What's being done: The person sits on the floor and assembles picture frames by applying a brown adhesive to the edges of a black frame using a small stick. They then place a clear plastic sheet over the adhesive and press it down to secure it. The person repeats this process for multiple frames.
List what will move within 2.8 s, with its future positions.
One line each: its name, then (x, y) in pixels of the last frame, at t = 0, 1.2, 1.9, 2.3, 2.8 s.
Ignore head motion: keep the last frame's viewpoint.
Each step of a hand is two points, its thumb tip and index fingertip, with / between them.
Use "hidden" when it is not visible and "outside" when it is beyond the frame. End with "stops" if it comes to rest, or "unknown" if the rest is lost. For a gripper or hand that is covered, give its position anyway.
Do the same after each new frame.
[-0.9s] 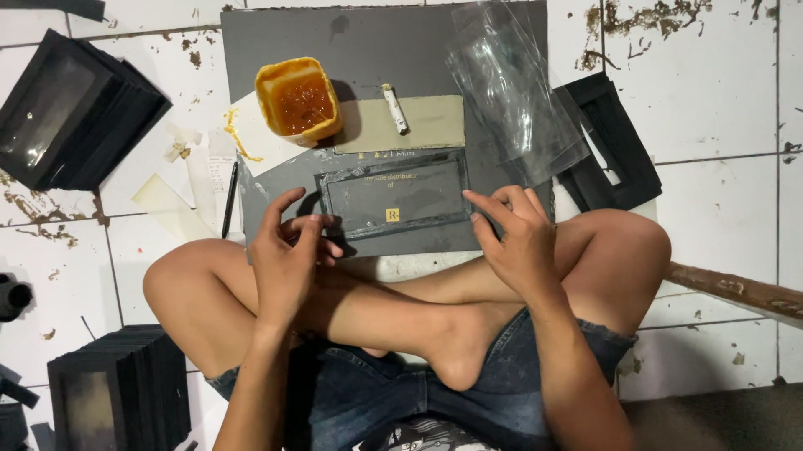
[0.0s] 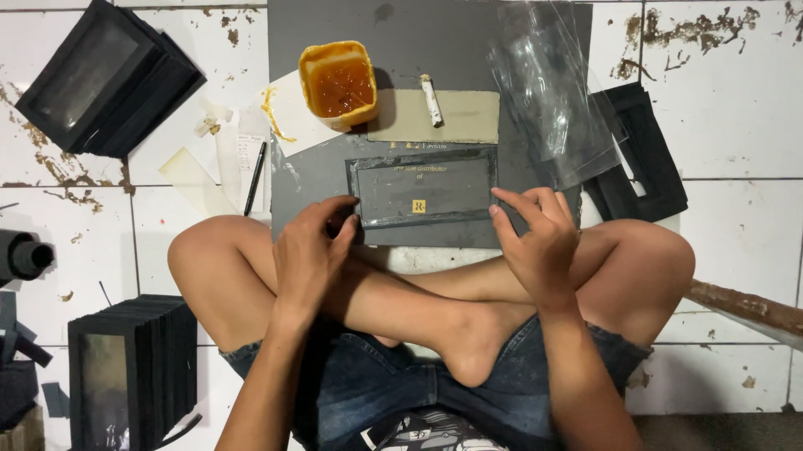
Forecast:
left hand: (355, 222)/(356, 203) (341, 164)/(335, 159) (347, 162)/(346, 159) (366, 214)/(354, 165) (370, 217)/(358, 165)
right hand: (493, 208)/(493, 195) (364, 263)/(345, 244) (479, 178)/(483, 144) (390, 242)/(380, 197) (489, 239)/(494, 203)

